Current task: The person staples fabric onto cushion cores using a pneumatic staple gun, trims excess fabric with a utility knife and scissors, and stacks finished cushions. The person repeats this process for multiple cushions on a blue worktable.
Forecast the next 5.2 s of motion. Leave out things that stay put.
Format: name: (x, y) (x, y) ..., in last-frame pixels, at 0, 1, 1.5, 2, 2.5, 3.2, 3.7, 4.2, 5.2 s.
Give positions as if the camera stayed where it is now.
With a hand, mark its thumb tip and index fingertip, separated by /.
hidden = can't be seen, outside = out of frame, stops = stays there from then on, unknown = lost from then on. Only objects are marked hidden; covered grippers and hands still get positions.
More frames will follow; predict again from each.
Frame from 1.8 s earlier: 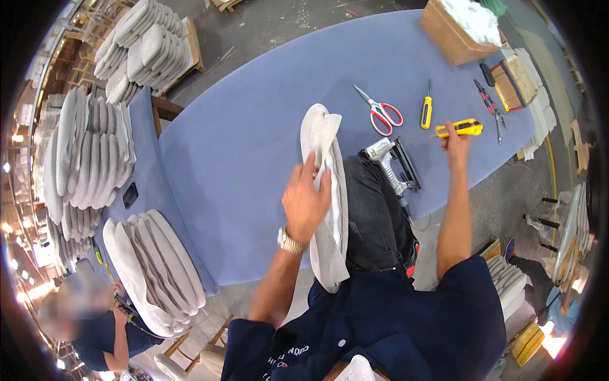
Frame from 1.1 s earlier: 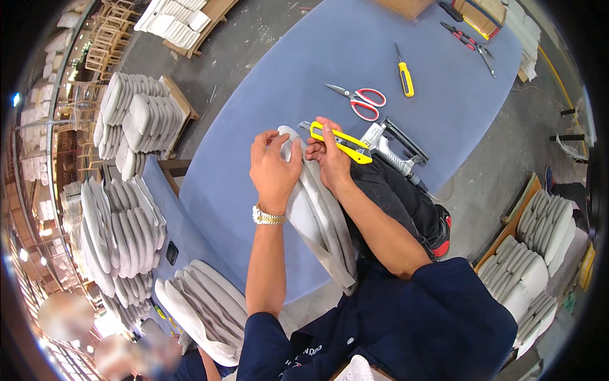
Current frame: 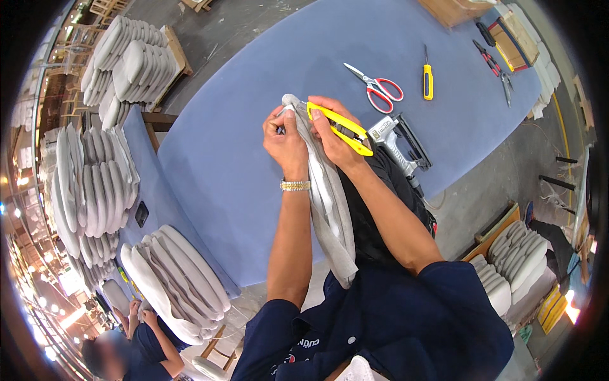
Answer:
light gray upholstered cushion: (325, 190) (325, 185) (321, 186) (312, 182) (311, 186) (313, 197) (316, 190) (322, 199) (314, 209)
yellow utility knife: (341, 129) (334, 131) (333, 141) (350, 176) (372, 222) (376, 230) (374, 232) (375, 264) (374, 263)
strip of gray fabric: hidden hidden hidden hidden hidden (318, 152) (323, 160) (317, 168) (341, 197)
left hand: (289, 112)/(291, 118) (288, 112)/(292, 118) (283, 113)/(287, 117) (274, 110)/(277, 115) (270, 93)/(269, 99) (332, 215)/(326, 215) (341, 189)/(323, 197) (324, 188)/(321, 203) (339, 223)/(334, 223)
right hand: (315, 111)/(312, 98) (308, 118)/(305, 106) (309, 127)/(306, 117) (325, 160)/(322, 148) (347, 206)/(344, 195) (350, 221)/(349, 204) (353, 226)/(352, 206) (356, 257)/(353, 241) (351, 260)/(351, 244)

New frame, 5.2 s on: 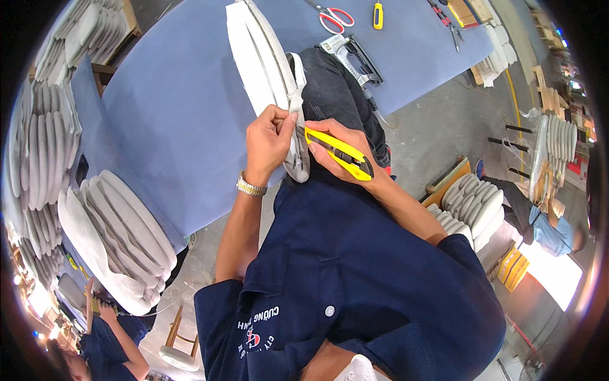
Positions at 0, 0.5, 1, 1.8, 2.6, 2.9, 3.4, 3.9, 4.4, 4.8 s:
light gray upholstered cushion: (271, 84) (274, 81) (279, 79) (276, 81) (267, 80) (260, 80) (297, 65) (265, 56) stops
yellow utility knife: (339, 152) (339, 170) (346, 175) (347, 183) (346, 173) (387, 80) (379, 54) stops
strip of gray fabric: (297, 88) (297, 85) (301, 86) (283, 83) (298, 138) (288, 147) (303, 145) (197, 222) (267, 220) (296, 214)
left hand: (295, 117)/(289, 118) (282, 106)/(281, 112) (284, 105)/(284, 113) (265, 89)/(262, 95) (296, 156)/(290, 152) (276, 161)/(277, 163) (295, 146)/(291, 143) (180, 238)/(181, 235) (272, 217)/(271, 209) (295, 218)/(295, 213)
right hand: (313, 149)/(312, 127) (315, 162)/(315, 141) (323, 165)/(324, 146) (323, 174)/(321, 156) (321, 166)/(320, 148) (368, 79)/(376, 92) (298, 66)/(293, 52) (222, 199)/(218, 200) (288, 225)/(280, 222) (275, 212)/(263, 207)

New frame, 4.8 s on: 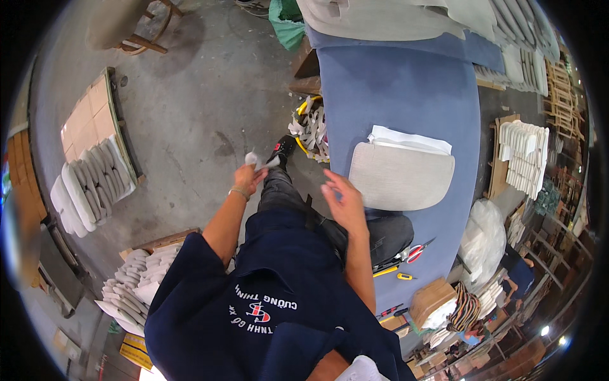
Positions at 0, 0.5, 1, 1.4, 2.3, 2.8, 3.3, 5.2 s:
light gray upholstered cushion: (402, 175) (402, 175) (402, 175) (368, 130) (365, 128) (394, 138) (391, 137) (335, 180)
silver pneumatic staple gun: (392, 261) (392, 261) (392, 261) (392, 261) (387, 250) (407, 273) stops
strip of gray fabric: (259, 163) (298, 129) hidden hidden hidden hidden hidden hidden
left hand: (256, 162)/(257, 161) (301, 136)/(296, 135) (363, 124)/(364, 115) (411, 143)/(407, 124) (413, 135)/(399, 123) (438, 137)/(420, 141) (434, 153)/(427, 145) (388, 211)/(394, 199)
right hand: (323, 189)/(326, 173) (438, 310)/(442, 287) outside (453, 374)/(448, 378) (374, 249)/(380, 253) (426, 213)/(435, 213) (438, 181)/(434, 176) (418, 231)/(422, 221)

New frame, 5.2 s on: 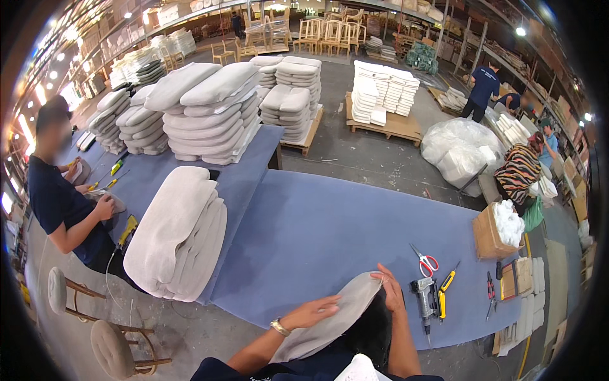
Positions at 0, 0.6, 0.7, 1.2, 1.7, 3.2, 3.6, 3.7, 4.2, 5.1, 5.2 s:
light gray upholstered cushion: (335, 320) (343, 316) (343, 314) (342, 317) (345, 325) (348, 330) (349, 333) (348, 334) (350, 332) (325, 298) (317, 298)
left hand: (335, 313)/(338, 298) (367, 285)/(372, 269) (369, 285)/(372, 271) (381, 295)/(380, 288) (380, 291)/(379, 282) (385, 284)/(385, 274) (386, 282)/(385, 273) (387, 281)/(387, 272) (386, 281)/(385, 273) (348, 256)/(350, 243) (332, 250)/(334, 236)
right hand: (383, 279)/(377, 271) (373, 279)/(377, 277) (373, 277)/(375, 274) (378, 274)/(378, 274) (388, 289)/(386, 278) (393, 282)/(388, 276) (393, 279)/(390, 271) (394, 276)/(393, 271) (390, 276)/(387, 268) (363, 256)/(360, 250) (367, 255)/(363, 251)

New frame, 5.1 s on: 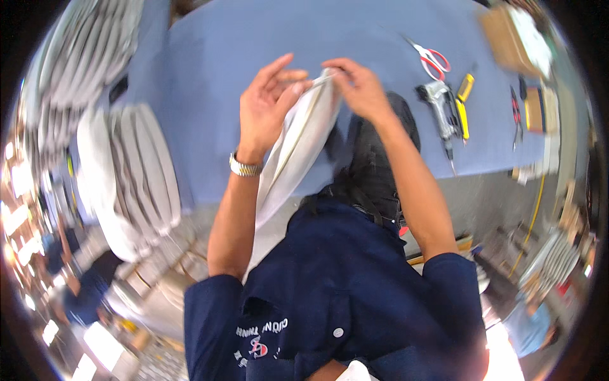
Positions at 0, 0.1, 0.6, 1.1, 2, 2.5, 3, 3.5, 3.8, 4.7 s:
light gray upholstered cushion: (300, 148) (291, 149) (292, 154) (279, 169) (284, 165) (299, 167) (302, 169) (307, 162) (305, 166) (295, 134)
left hand: (299, 86)/(297, 62) (261, 91)/(259, 65) (259, 216)/(245, 199) (255, 213)/(243, 195) (255, 212)/(240, 194) (247, 214)/(242, 204) (244, 227)/(241, 220) (243, 227)/(241, 220) (266, 219)/(243, 206) (266, 192)/(261, 170)
right hand: (332, 71)/(325, 62) (339, 68)/(331, 62) (355, 51)/(349, 44) (255, 181)/(258, 170) (239, 207)/(239, 198) (258, 217)/(243, 205) (249, 221)/(235, 219) (249, 219)/(243, 214) (265, 207)/(245, 203) (397, 133)/(397, 129)

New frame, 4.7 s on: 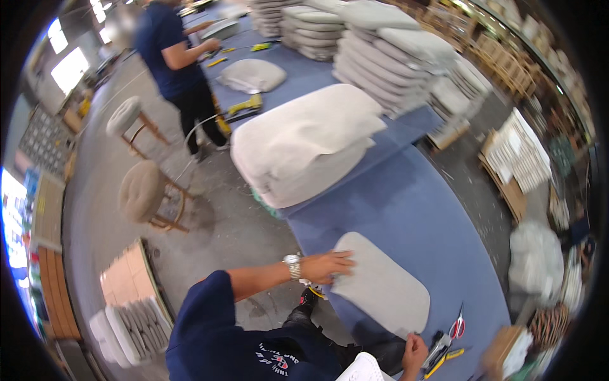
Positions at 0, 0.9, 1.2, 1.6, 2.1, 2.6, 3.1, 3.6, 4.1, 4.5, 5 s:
light gray upholstered cushion: (381, 284) (366, 292) (368, 292) (376, 296) (412, 305) (411, 329) (411, 322) (409, 317) (418, 318) (412, 312) (385, 303)
left hand: (330, 285)/(351, 275) (336, 256)/(333, 233) (344, 249)/(331, 236) (349, 294)/(335, 279) (386, 359)/(386, 329) (435, 323)/(437, 302) (429, 298)/(428, 284) (407, 312)/(405, 297) (416, 320)/(414, 303) (410, 335)/(397, 311) (372, 327)/(364, 315)
right hand: (411, 339)/(410, 337) (406, 316)/(419, 316) (412, 315)/(425, 315) (442, 296)/(434, 289) (461, 263)/(458, 256) (436, 310)/(445, 297) (453, 280)/(456, 267) (408, 323)/(402, 313) (428, 323)/(424, 306) (404, 332)/(406, 318) (408, 318)/(406, 310)

